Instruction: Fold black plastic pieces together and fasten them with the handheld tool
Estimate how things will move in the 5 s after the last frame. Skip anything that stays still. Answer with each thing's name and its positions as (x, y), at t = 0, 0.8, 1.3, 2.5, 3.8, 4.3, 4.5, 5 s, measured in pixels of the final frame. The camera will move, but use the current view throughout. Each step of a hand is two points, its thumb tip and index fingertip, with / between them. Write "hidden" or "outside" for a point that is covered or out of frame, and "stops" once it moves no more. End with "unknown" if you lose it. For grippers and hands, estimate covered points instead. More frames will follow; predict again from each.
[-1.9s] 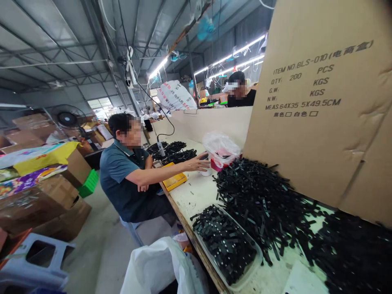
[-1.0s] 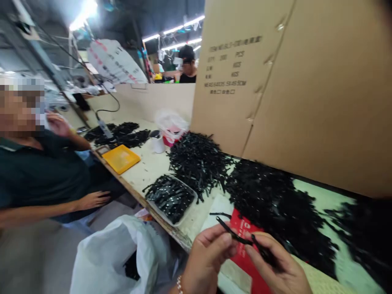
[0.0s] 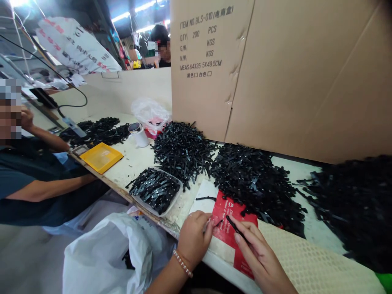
black plastic strip: (206, 198) (226, 224) (220, 217) (227, 228) (231, 224) (230, 222) (226, 221) (194, 209)
black plastic strip: (236, 228) (239, 221) (240, 229) (232, 234) (234, 230) (232, 228) (227, 228) (199, 218)
left hand: (211, 223)/(216, 218) (225, 224)/(223, 221) (222, 219)/(225, 228) (229, 231)/(228, 240) (231, 226)/(232, 239) (234, 225)/(231, 237) (230, 220)/(226, 237) (196, 206)/(201, 215)
right hand: (240, 237)/(230, 217) (236, 227)/(230, 215) (240, 236)/(239, 216) (239, 246)/(232, 234) (240, 241)/(234, 232) (240, 241)/(233, 231) (236, 241)/(227, 229) (231, 197)/(221, 194)

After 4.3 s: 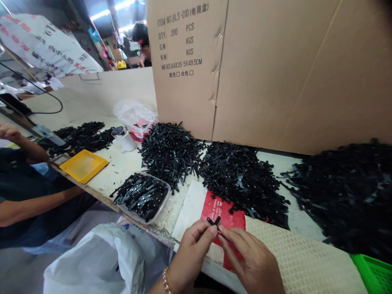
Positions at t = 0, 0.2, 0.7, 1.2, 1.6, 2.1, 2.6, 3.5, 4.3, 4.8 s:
black plastic strip: (215, 224) (212, 224) (181, 214) (188, 217) (202, 227) (213, 230) (215, 227) (219, 233) (227, 239) (227, 237)
black plastic strip: (218, 229) (213, 229) (186, 222) (191, 224) (207, 241) (219, 244) (222, 240) (226, 252) (233, 268) (232, 267)
short black plastic connector: hidden hidden hidden (211, 191) (207, 214) (219, 220) (222, 217) (229, 226) stops
left hand: (219, 226)/(217, 238) (215, 222)/(213, 240) (182, 210)/(188, 218) (188, 211)/(193, 221) (203, 227)/(210, 237) (217, 234)/(225, 239) (219, 230)/(224, 228) (224, 237)/(231, 246) (235, 248)/(243, 267) (236, 246)/(236, 256)
right hand: (226, 242)/(219, 232) (222, 243)/(214, 230) (219, 196)/(210, 194) (210, 186)/(212, 181) (208, 211)/(210, 205) (225, 220)/(227, 216) (226, 223)/(230, 223) (228, 225)/(222, 209) (228, 221)/(221, 209) (227, 222)/(221, 211)

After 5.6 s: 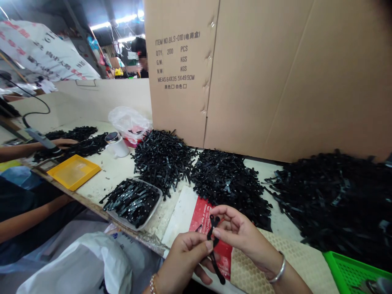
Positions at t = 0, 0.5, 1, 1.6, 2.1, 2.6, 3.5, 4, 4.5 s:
black plastic strip: (210, 234) (209, 231) (208, 232) (203, 267) outside outside (178, 264) (177, 239) (201, 275)
black plastic strip: (215, 263) (214, 259) (214, 261) outside outside outside (183, 274) (181, 242) (205, 286)
short black plastic connector: (214, 225) (213, 224) (212, 224) (209, 253) outside outside (187, 267) (182, 239) (209, 282)
left hand: (217, 242)/(218, 254) (216, 238)/(215, 248) (216, 240)/(215, 250) (210, 288)/(216, 284) outside/(160, 277) outside (184, 261)/(183, 257) (181, 234)/(179, 234) (208, 276)/(205, 273)
right hand: (213, 230)/(210, 214) (213, 228)/(210, 212) (213, 227)/(210, 213) (207, 263)/(206, 236) outside outside outside unknown

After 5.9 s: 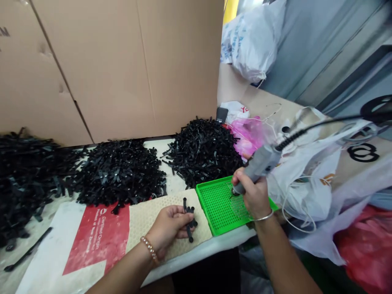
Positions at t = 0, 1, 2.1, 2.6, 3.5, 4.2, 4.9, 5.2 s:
gray electric screwdriver: (256, 167) (266, 179) (233, 175) (218, 178) (215, 179) (217, 178) (267, 185) (266, 183)
right hand: (239, 171)/(241, 161) (247, 179)/(244, 176) (220, 174)/(214, 167) (209, 175)/(205, 170) (202, 181)/(200, 176) (203, 181)/(199, 172) (248, 180)/(246, 175) (247, 180)/(245, 176)

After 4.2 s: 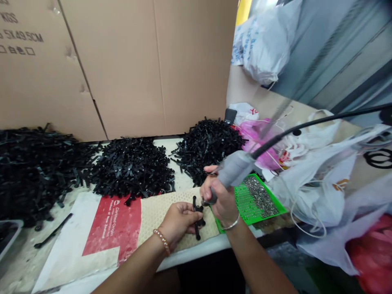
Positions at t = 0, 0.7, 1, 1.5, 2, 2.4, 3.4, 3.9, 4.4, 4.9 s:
gray electric screwdriver: (230, 174) (273, 183) (273, 182) (275, 183) (242, 187) (242, 186) (239, 188) (237, 188) (229, 186) (288, 186)
right hand: (214, 178)/(209, 170) (257, 180)/(255, 176) (256, 180)/(255, 176) (257, 179)/(256, 175) (224, 186)/(217, 181) (224, 186)/(218, 181) (222, 188)/(217, 182) (218, 190)/(215, 184) (210, 194)/(205, 191) (261, 183)/(258, 177)

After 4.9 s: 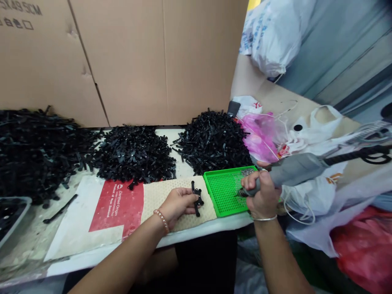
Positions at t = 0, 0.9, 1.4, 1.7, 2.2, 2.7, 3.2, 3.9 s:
gray electric screwdriver: (285, 173) (273, 174) (273, 173) (273, 174) (280, 172) (234, 164) stops
right hand: (260, 171)/(257, 166) (254, 172)/(253, 168) (253, 172)/(253, 168) (252, 172)/(252, 171) (264, 169)/(253, 164) (218, 164)/(214, 160) (217, 165)/(214, 160) (217, 167)/(215, 160)

